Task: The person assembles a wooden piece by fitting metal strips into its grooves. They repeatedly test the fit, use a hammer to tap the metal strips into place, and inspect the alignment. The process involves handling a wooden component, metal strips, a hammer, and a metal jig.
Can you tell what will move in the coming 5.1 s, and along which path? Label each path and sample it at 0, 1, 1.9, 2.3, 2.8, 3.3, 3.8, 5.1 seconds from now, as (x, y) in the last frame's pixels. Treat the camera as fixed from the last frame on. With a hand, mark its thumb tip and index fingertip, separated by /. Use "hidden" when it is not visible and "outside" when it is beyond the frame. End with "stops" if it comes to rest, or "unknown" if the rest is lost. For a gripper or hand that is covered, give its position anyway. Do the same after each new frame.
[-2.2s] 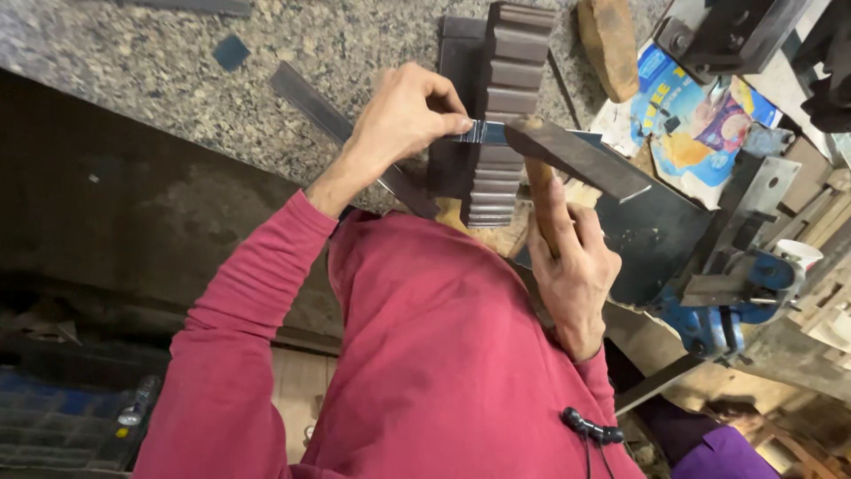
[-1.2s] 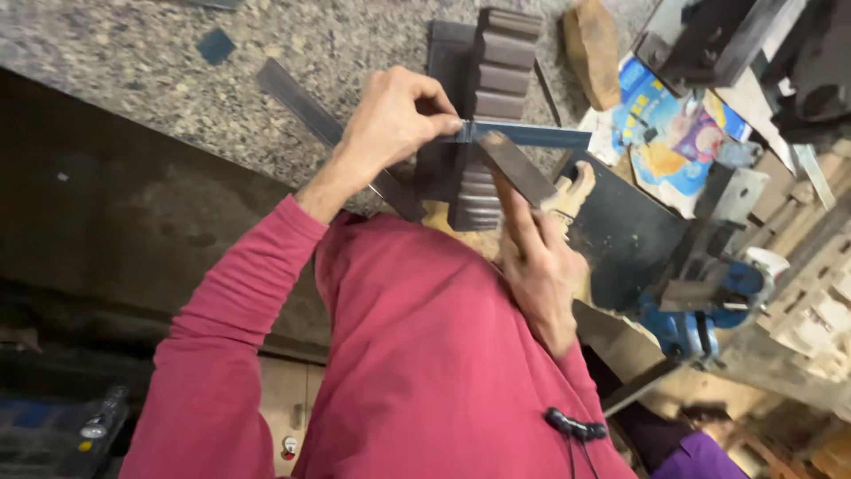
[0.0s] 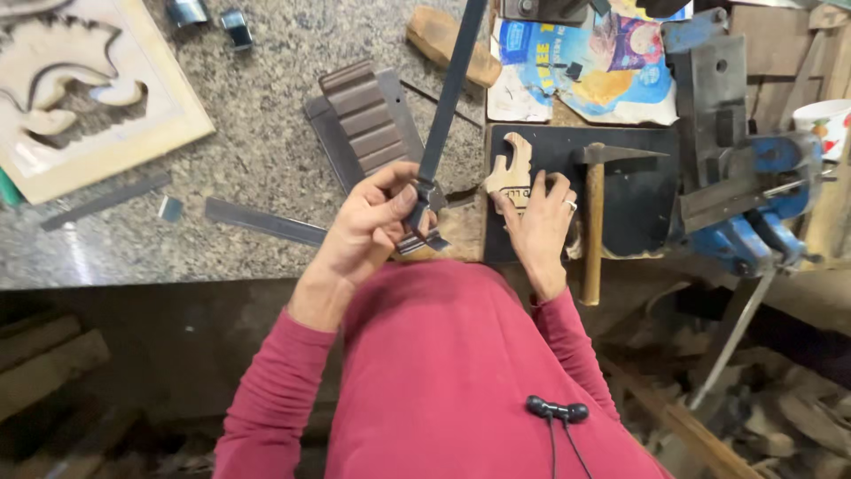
bent blue steel strip: (436, 140) (502, 150) (490, 161) (514, 173) (515, 188) (508, 185) (501, 187) (470, 176)
notched pale wooden template: (512, 173) (569, 169) (579, 187) (559, 197) (559, 211) (549, 212) (541, 217) (512, 204)
left hand: (414, 199)/(427, 176) (491, 230)/(495, 201) (474, 225)/(484, 197) (486, 243)/(496, 213) (487, 257)/(493, 222) (477, 260)/(486, 221) (468, 259)/(478, 223) (463, 252)/(460, 223)
right hand: (504, 198)/(545, 176) (565, 211)/(599, 135) (585, 214)/(594, 152) (557, 232)/(579, 176) (549, 254)/(576, 196) (540, 254)/(562, 200) (537, 253)/(556, 205) (517, 244)/(546, 178)

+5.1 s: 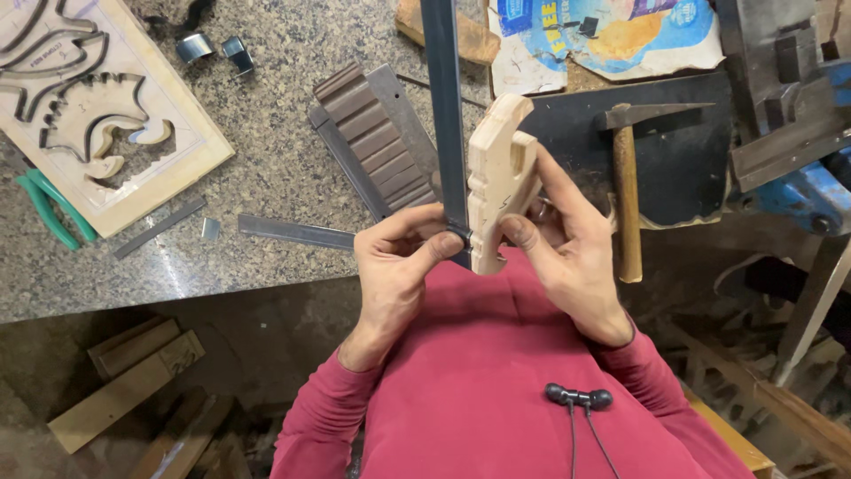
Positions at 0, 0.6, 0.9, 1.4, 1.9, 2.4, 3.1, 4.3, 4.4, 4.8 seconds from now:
bent blue steel strip: (452, 160) (428, 152) (417, 148) (378, 142) (360, 170) (382, 189) (379, 248) (494, 280) stops
notched pale wooden template: (500, 181) (487, 186) (472, 177) (444, 169) (429, 164) (439, 174) (446, 208) (498, 240) stops
left hand: (455, 238)/(450, 209) (465, 236)/(455, 208) (453, 223)/(450, 175) (457, 228)/(447, 183) (459, 221)/(433, 183) (469, 228)/(443, 181) (443, 242)/(418, 202) (443, 291)/(488, 281) (447, 297)/(486, 286) (454, 295)/(492, 281)
right hand: (508, 223)/(532, 146) (496, 221)/(527, 140) (481, 210)/(508, 138) (473, 233)/(501, 156) (471, 228)/(482, 188) (483, 228)/(496, 195) (481, 252)/(508, 211) (542, 270)/(557, 243) (544, 271)/(558, 242) (533, 269)/(554, 238)

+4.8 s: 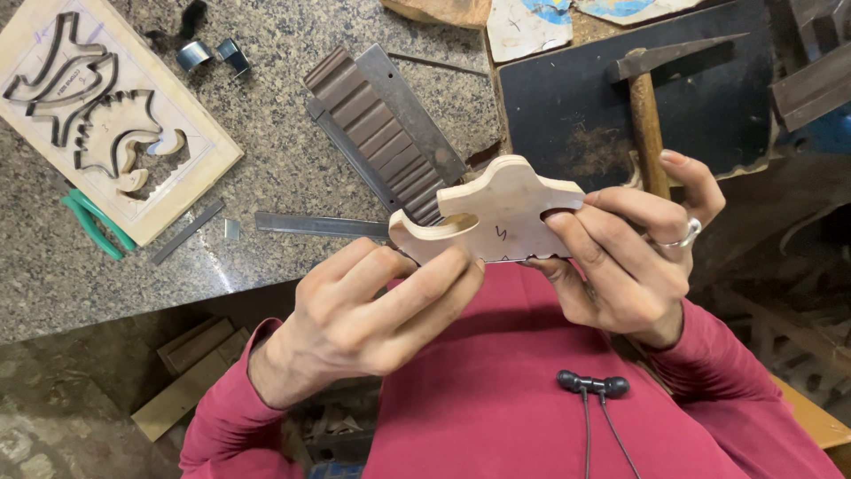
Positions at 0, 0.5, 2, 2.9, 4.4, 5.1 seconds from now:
bent blue steel strip: (484, 262) (489, 221) (662, 104) outside outside (480, 156)
notched pale wooden template: (495, 218) (486, 182) (519, 143) (541, 130) stops
long steel bender lever: outside outside outside (835, 281) outside outside
left hand: (439, 284)/(471, 267) (457, 234)/(478, 220) (609, 108)/(646, 99) outside (782, 162)/outside (481, 210)/(474, 194)
right hand: (530, 248)/(550, 213) (533, 211)/(546, 180) (803, 221)/(840, 218) outside outside (503, 218)/(510, 206)

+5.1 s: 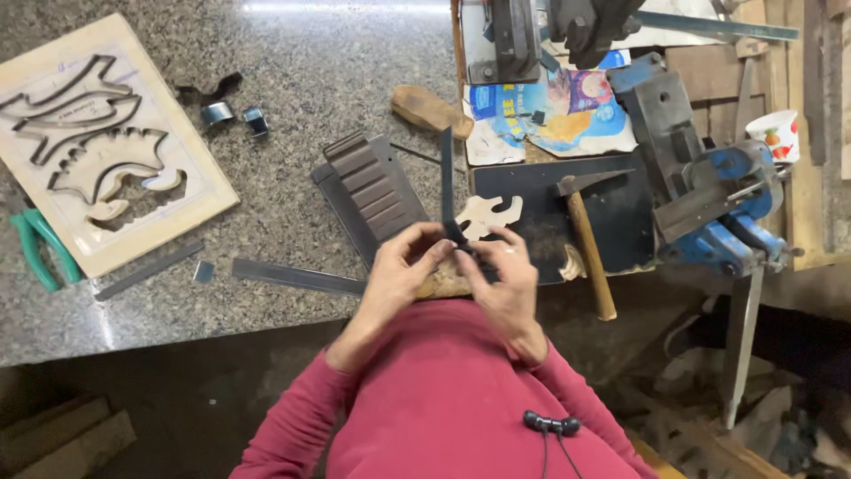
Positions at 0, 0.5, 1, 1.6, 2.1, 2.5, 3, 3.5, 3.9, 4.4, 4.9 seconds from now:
bent blue steel strip: (448, 206) (413, 195) (474, 196) (542, 188) (554, 196) (546, 198) (550, 198) (557, 196) (561, 204) (548, 213) (505, 185)
notched pale wooden template: (487, 217) (498, 235) (554, 200) (562, 232) (577, 228) (577, 224) (583, 227) (582, 232) (587, 238) (577, 240) (630, 225)
left hand: (444, 245)/(439, 234) (411, 219)/(416, 212) (467, 224)/(472, 223) (520, 251)/(522, 242) (533, 252)/(533, 237) (538, 257)/(539, 237) (542, 251)/(543, 234) (547, 264)/(545, 243) (550, 270)/(548, 246) (547, 260)/(546, 245) (510, 217)/(512, 211)
right hand: (458, 257)/(465, 248) (507, 248)/(502, 206) (583, 217)/(584, 179) (587, 261)/(599, 211) (599, 253)/(618, 206) (603, 247)/(618, 203) (607, 249)/(624, 206) (601, 256)/(614, 213) (603, 266)/(617, 224) (597, 268)/(622, 224) (635, 251)/(636, 212)

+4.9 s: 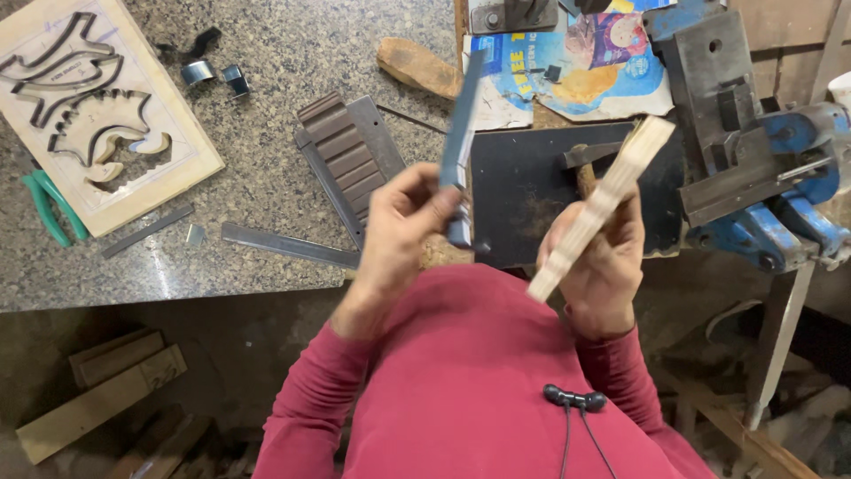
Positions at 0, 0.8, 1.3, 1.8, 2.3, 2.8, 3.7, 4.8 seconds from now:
bent blue steel strip: (455, 160) (427, 200) (264, 264) (358, 229) (372, 210) stops
wooden-handled hammer: (588, 189) (588, 189) (588, 189) (588, 189) (507, 210) (391, 246) (401, 254) (410, 253)
notched pale wooden template: (598, 209) (505, 178) stops
grooved metal jig block: (351, 165) (351, 165) (300, 185) (274, 162) stops
left hand: (459, 199)/(464, 190) (407, 217)/(415, 207) (259, 260)/(262, 250) (353, 230)/(360, 226) (367, 211)/(375, 211) (368, 214)/(379, 228) stops
right hand: (594, 247)/(601, 198) (447, 236)/(444, 234) (332, 243)/(311, 217) (510, 179)/(537, 146) (551, 270)/(575, 254) (453, 334)/(476, 300) (448, 336)/(465, 311) (449, 334)/(459, 315)

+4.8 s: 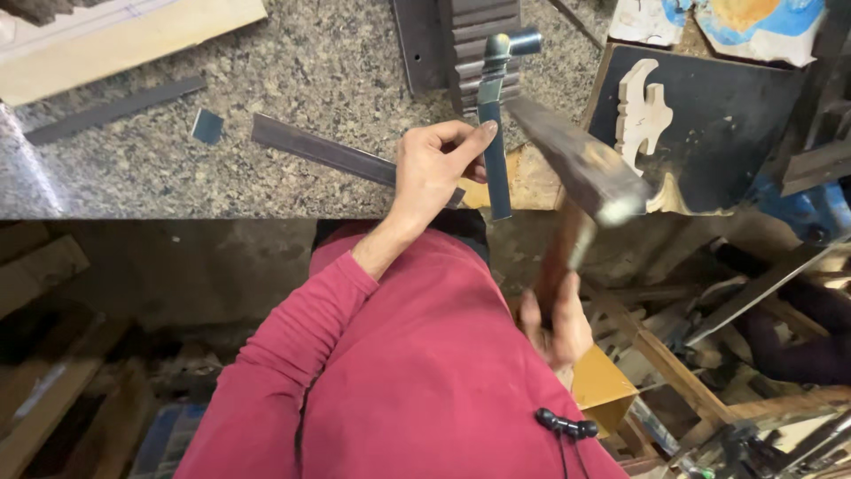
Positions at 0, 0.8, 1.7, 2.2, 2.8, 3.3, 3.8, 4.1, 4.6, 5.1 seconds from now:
bent blue steel strip: (491, 122) (496, 121) (494, 126) (496, 127) (494, 117) (570, 142) (662, 191) (643, 126) (641, 70) (772, 140)
wooden-handled hammer: (576, 213) (604, 252) (553, 219) (554, 214) (647, 190) (718, 181) (838, 163) stops
notched pale wooden template: (642, 116) (642, 116) (642, 116) (642, 116) (642, 116) (642, 116) (642, 116) (642, 116) (667, 136) (814, 158)
left hand: (489, 126)/(490, 149) (492, 129)/(493, 150) (488, 124)/(491, 147) (493, 124)/(493, 141) (490, 127)/(492, 145) (559, 155)/(555, 167) (640, 162)/(648, 162) (608, 160)/(606, 140) (612, 122)/(616, 98) (736, 192)/(747, 159)
right hand: (533, 295)/(573, 283) (535, 306)/(584, 304) (522, 291)/(559, 285) (521, 290)/(561, 276) (573, 276)/(625, 261) (687, 228)/(716, 213) (727, 210)/(744, 175) (733, 142)/(788, 111) (681, 148)/(697, 117) (822, 198)/outside

